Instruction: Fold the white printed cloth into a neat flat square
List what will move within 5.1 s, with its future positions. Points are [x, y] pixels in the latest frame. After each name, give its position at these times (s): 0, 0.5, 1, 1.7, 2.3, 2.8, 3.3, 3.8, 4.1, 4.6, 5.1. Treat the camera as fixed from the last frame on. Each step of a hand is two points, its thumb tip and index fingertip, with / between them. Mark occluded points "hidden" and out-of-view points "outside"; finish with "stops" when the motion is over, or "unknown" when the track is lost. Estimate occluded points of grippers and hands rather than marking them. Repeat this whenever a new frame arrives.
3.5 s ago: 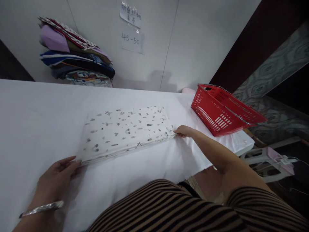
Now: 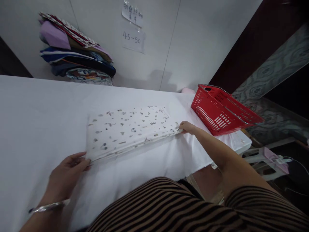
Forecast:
white printed cloth: [132, 129] [136, 131] [137, 130] [140, 130] [136, 132] [134, 133] [133, 133] [134, 134] [135, 134] [137, 131] [140, 129]
left hand: [89, 159]/[86, 155] [89, 161]/[85, 159] [92, 160]/[90, 155] [112, 162]/[113, 159] [114, 128]/[106, 122] [122, 121]/[116, 115] [120, 119]/[115, 114] [110, 120]/[102, 114] [109, 119]/[100, 114] unknown
right hand: [178, 130]/[178, 128] [179, 134]/[182, 131] [181, 133]/[180, 130] [181, 139]/[176, 137] [148, 123]/[147, 117] [138, 119]/[137, 113] [139, 117]/[139, 111] [152, 113]/[155, 108] [152, 113]/[155, 108] unknown

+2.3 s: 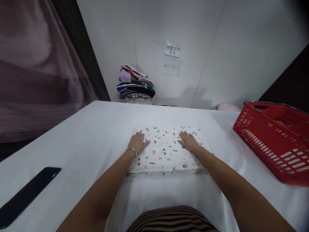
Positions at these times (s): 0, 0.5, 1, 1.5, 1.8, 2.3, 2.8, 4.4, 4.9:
left hand: [149, 141]/[144, 135] [156, 136]/[152, 129] [154, 134]/[151, 128] [147, 133]/[142, 127] [146, 133]/[141, 127] unknown
right hand: [179, 141]/[178, 135] [169, 136]/[169, 129] [171, 134]/[171, 128] [183, 130]/[186, 125] [183, 131]/[187, 126] unknown

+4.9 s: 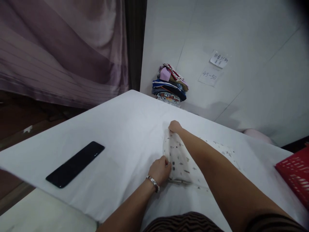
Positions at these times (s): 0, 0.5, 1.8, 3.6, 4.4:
right hand: [171, 128]/[170, 128] [170, 128]/[168, 126] [169, 151]/[165, 142] [254, 187]/[251, 191] [250, 196]/[256, 205]

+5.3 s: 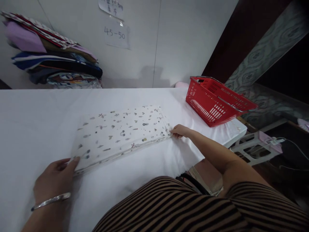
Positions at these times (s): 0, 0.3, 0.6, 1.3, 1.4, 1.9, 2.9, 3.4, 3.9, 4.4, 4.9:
left hand: [79, 158]/[71, 162] [78, 157]/[71, 162] [78, 158]/[71, 162] [77, 158]/[71, 162] [77, 158]/[71, 162] [77, 158]/[72, 162] [89, 159]/[79, 159] [86, 161]/[77, 163] [92, 158]/[88, 145] [105, 159]/[101, 148] [108, 126]/[100, 120]
right hand: [169, 132]/[173, 135] [170, 134]/[173, 135] [169, 135]/[172, 136] [170, 134]/[173, 132] [170, 133]/[172, 133] [168, 136]/[172, 135] [176, 132]/[179, 130] [176, 133]/[178, 131] [177, 134]/[176, 132] [160, 134]/[158, 126] [147, 117]/[149, 110]

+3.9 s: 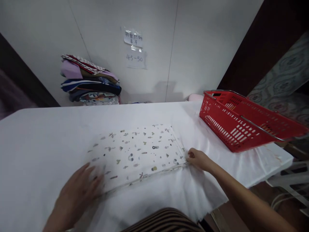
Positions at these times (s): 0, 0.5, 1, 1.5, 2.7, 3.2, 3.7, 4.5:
left hand: [94, 182]/[94, 165] [107, 184]/[106, 169] [116, 144]/[111, 137] [114, 146]/[108, 139] [113, 146]/[108, 138] unknown
right hand: [188, 159]/[188, 156] [168, 157]/[167, 146] [156, 135]/[159, 127] [152, 132]/[154, 125] [164, 124]/[164, 121] [166, 127]/[170, 129] unknown

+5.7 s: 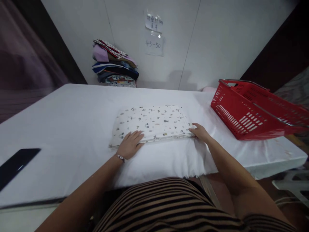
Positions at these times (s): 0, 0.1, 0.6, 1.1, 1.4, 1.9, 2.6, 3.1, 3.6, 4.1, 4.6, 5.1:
left hand: [142, 143]/[144, 135] [141, 143]/[142, 136] [136, 144]/[139, 139] [128, 148]/[133, 144] [106, 152]/[110, 148] [112, 151]/[111, 146] [113, 149]/[112, 150] [111, 153]/[112, 147] [113, 150]/[114, 148] [108, 150]/[110, 148] [109, 147]/[108, 144] [109, 149]/[107, 144]
right hand: [188, 129]/[191, 125] [188, 130]/[191, 125] [165, 137]/[162, 135] [162, 141]/[159, 141] [152, 141]/[150, 142] [117, 151]/[115, 148] [116, 144]/[115, 146] [115, 145]/[115, 147] [115, 145]/[115, 147] [117, 146]/[113, 147] [114, 148]/[110, 149] [118, 126]/[113, 123]

